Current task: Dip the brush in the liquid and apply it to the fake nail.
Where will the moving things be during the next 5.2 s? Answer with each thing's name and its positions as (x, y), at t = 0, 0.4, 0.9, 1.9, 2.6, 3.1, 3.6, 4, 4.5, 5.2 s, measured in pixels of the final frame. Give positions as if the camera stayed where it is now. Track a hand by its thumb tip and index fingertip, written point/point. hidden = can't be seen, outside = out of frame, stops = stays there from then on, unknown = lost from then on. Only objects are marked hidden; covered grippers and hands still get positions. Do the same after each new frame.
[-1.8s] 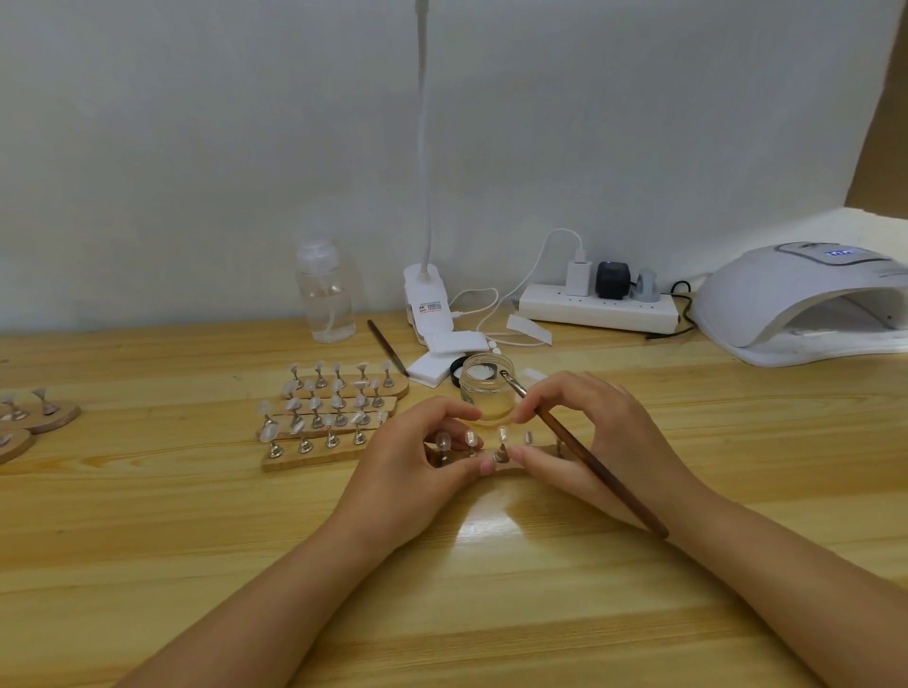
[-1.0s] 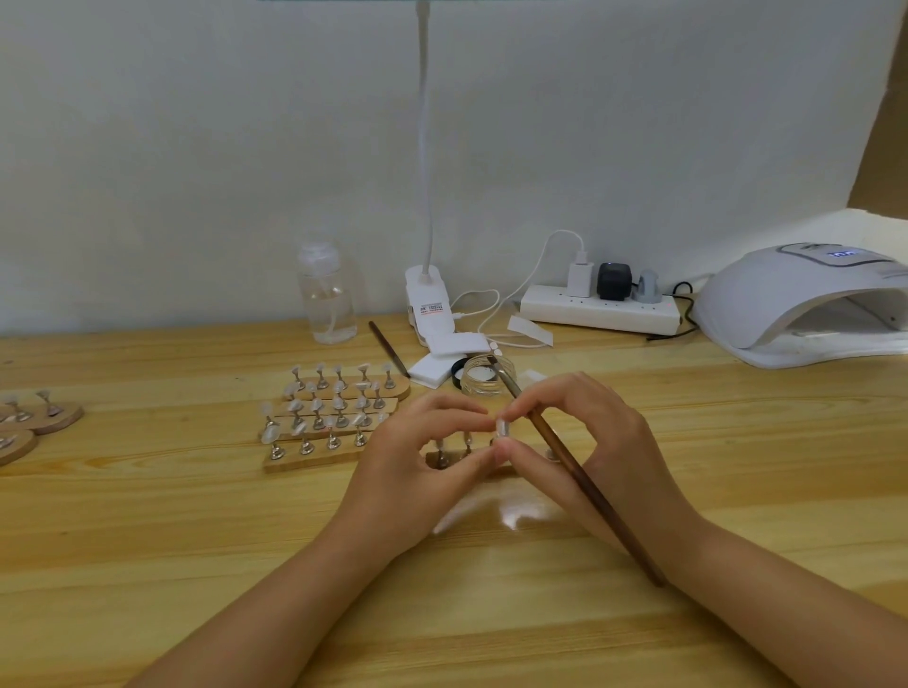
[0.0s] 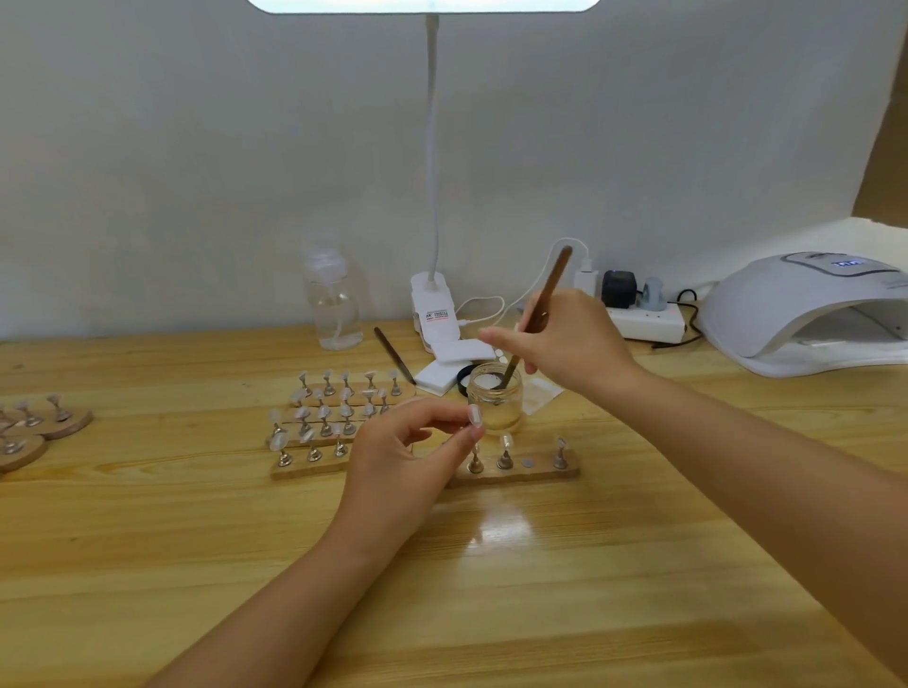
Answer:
brown-handled nail brush: (536, 318) (544, 317) (604, 308) (621, 443) (626, 444) (630, 437) (635, 429) (623, 429) (633, 438) (625, 443)
right hand: (474, 325)/(510, 351) (485, 311)/(520, 341) (555, 283)/(576, 319) (568, 373)/(519, 418) (563, 368)/(514, 420) (567, 367)/(520, 416) (573, 358)/(526, 415) (569, 362)/(517, 420) (577, 363)/(527, 407) (563, 375)/(515, 437)

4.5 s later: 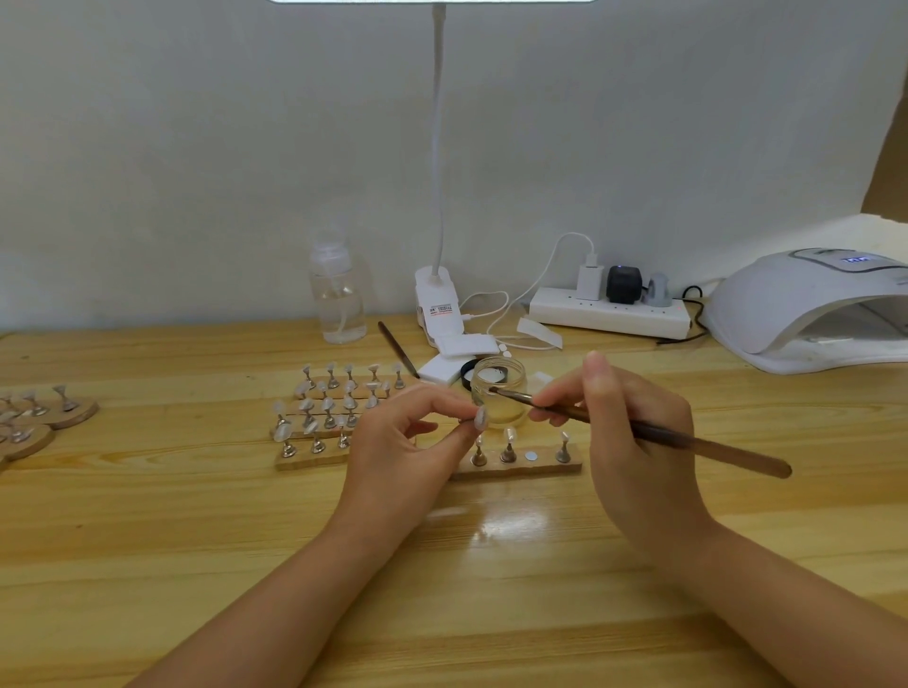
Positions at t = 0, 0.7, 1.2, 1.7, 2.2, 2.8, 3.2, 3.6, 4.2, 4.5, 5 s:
brown-handled nail brush: (638, 430) (630, 435) (630, 430) (625, 430) (623, 434) (645, 435) (628, 427) (630, 432) (635, 427) (631, 445) (616, 438)
left hand: (489, 421)/(491, 418) (486, 424)/(487, 418) (485, 423)/(486, 415) (484, 417)/(484, 410) (484, 421)/(487, 417) (485, 423)/(488, 419) (481, 421)/(484, 413) (485, 419)/(485, 411) (481, 411)/(492, 396) stops
right hand: (582, 355)/(531, 399) (568, 366)/(519, 429) (566, 354)/(522, 416) (560, 357)/(520, 417) (550, 362)/(517, 425) (573, 362)/(527, 420) (582, 345)/(526, 418) (578, 351)/(523, 411) (576, 351)/(530, 397) (568, 373)/(519, 433) (562, 368)/(512, 412)

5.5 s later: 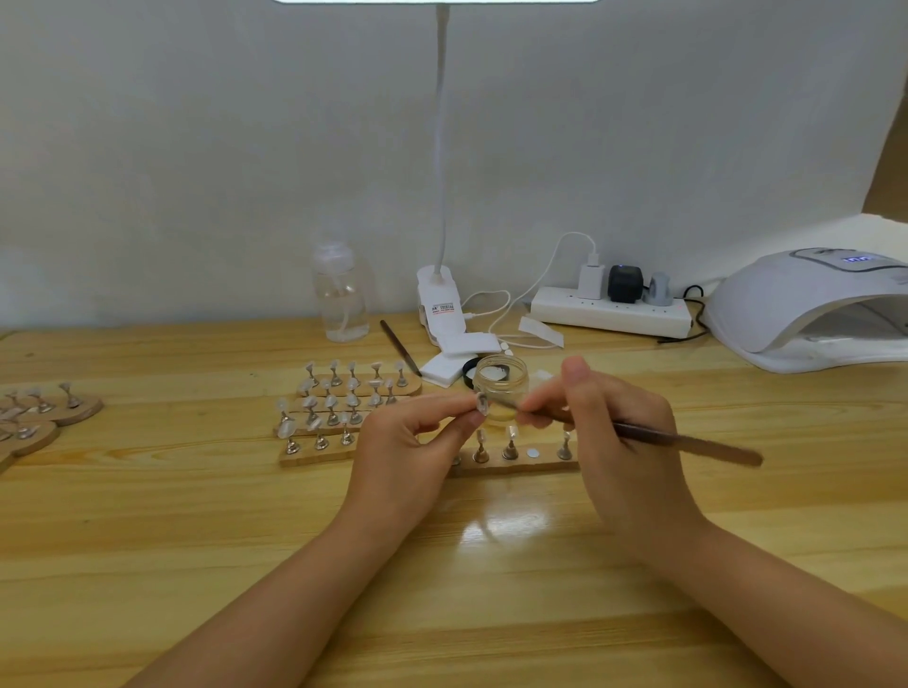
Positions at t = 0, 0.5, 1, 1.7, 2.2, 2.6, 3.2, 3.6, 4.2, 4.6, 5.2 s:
brown-handled nail brush: (621, 428) (617, 430) (622, 436) (635, 444) (635, 441) (624, 436) (629, 425) (638, 416) (641, 416) (579, 442) (600, 431)
fake nail on metal stand: (482, 404) (480, 402) (481, 404) (484, 408) (485, 410) (485, 410) (482, 410) (481, 407) (482, 408) (491, 411) (532, 419)
left hand: (482, 414)/(497, 393) (484, 412)/(498, 391) (482, 412)/(498, 396) (484, 417)/(501, 399) (485, 421)/(502, 401) (485, 421)/(495, 407) (484, 420)/(493, 405) (491, 421)/(493, 404) (493, 422)/(496, 405) (507, 425)/(506, 407) (530, 456)/(511, 392)
right hand: (574, 361)/(517, 409) (569, 361)/(514, 401) (562, 364)/(517, 405) (576, 366)/(523, 421) (573, 371)/(525, 427) (570, 360)/(520, 404) (568, 349)/(523, 404) (591, 336)/(534, 416) (590, 347)/(531, 403) (501, 410)/(496, 387) (521, 420)/(528, 389)

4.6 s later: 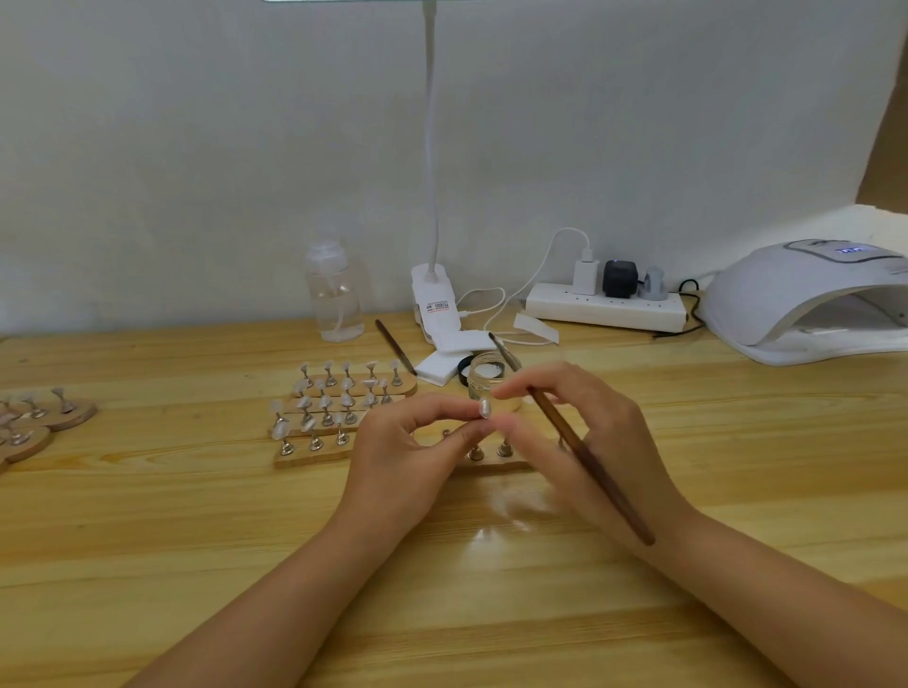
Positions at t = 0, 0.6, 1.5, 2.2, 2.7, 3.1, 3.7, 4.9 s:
brown-handled nail brush: (572, 438) (593, 427) (623, 427) (643, 398) (578, 446) (633, 388) (542, 312) (613, 308)
fake nail on metal stand: (484, 409) (525, 416) (524, 441) stops
fake nail on metal stand: (562, 443) (560, 441) (558, 439) (568, 406) (507, 417) (487, 405) (475, 394) (474, 396)
left hand: (500, 423)/(499, 404) (523, 452)/(504, 389) (500, 457)/(495, 400) (501, 455)/(499, 397) (517, 433)/(522, 415) (486, 419)/(500, 410) (479, 412)/(489, 400) (479, 412)/(491, 400)
right hand: (493, 407)/(489, 384) (515, 417)/(521, 386) (550, 440)/(547, 410) (565, 393)/(574, 365) (497, 429)/(499, 395) (573, 351)/(532, 344) (482, 313)/(513, 335) (561, 286)/(576, 312)

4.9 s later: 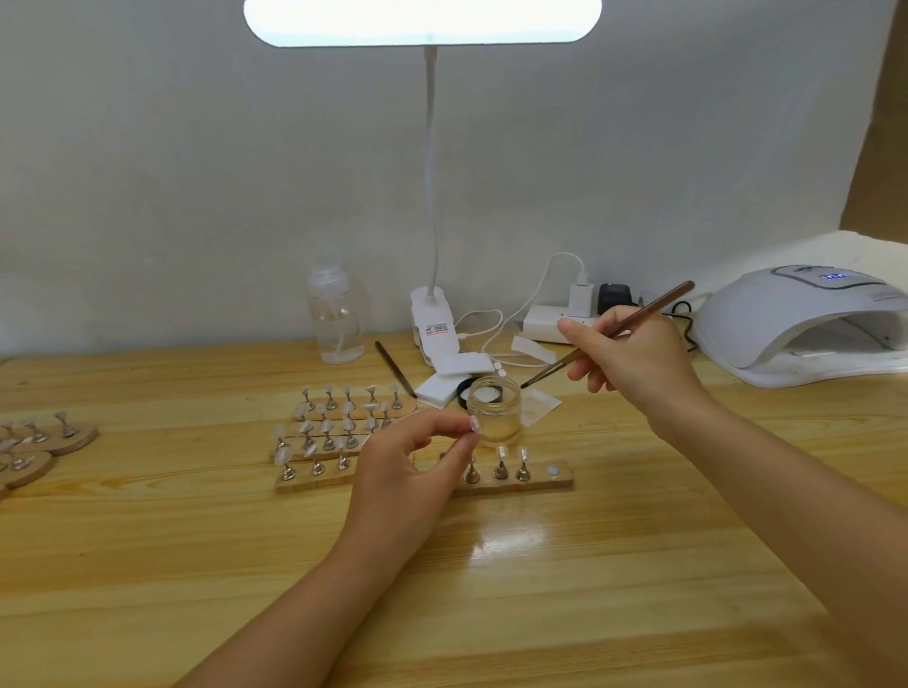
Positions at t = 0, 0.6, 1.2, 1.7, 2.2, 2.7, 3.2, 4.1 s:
brown-handled nail brush: (607, 335) (627, 450) (623, 449) (615, 447) (617, 446) (617, 441) (628, 441) (618, 449)
right hand: (557, 314)/(572, 339) (563, 382)/(526, 426) (566, 382)/(522, 434) (558, 386)/(517, 443) (560, 384)/(519, 442) (559, 380)/(518, 438) (582, 375)/(529, 428) (560, 385)/(516, 440)

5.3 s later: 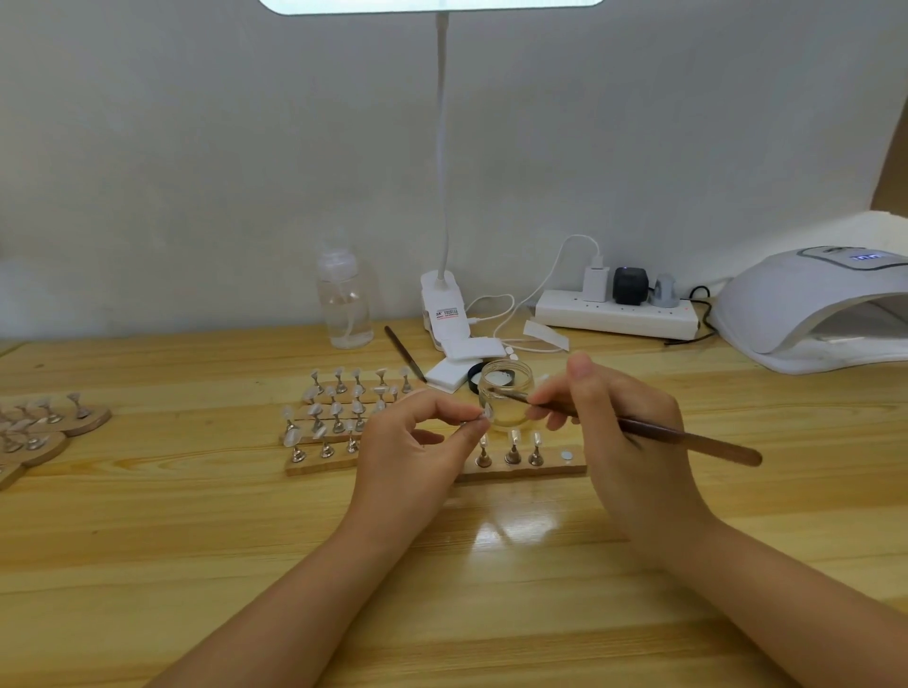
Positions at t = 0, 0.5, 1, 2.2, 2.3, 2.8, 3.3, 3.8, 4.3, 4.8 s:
brown-handled nail brush: (626, 424) (630, 426) (630, 428) (626, 428) (633, 427) (625, 427) (619, 420) (626, 435) (623, 444) (618, 443)
left hand: (489, 422)/(491, 419) (489, 420)/(491, 416) (488, 420)/(490, 421) (484, 418)/(498, 400) stops
right hand: (563, 355)/(525, 408) (569, 353)/(530, 409) (573, 360)/(526, 411) (562, 361)/(524, 409) (558, 361)/(527, 421) (558, 357)/(524, 413) (559, 351)/(522, 402) (569, 368)/(524, 417) (558, 376)/(522, 430) (555, 376)/(519, 428)

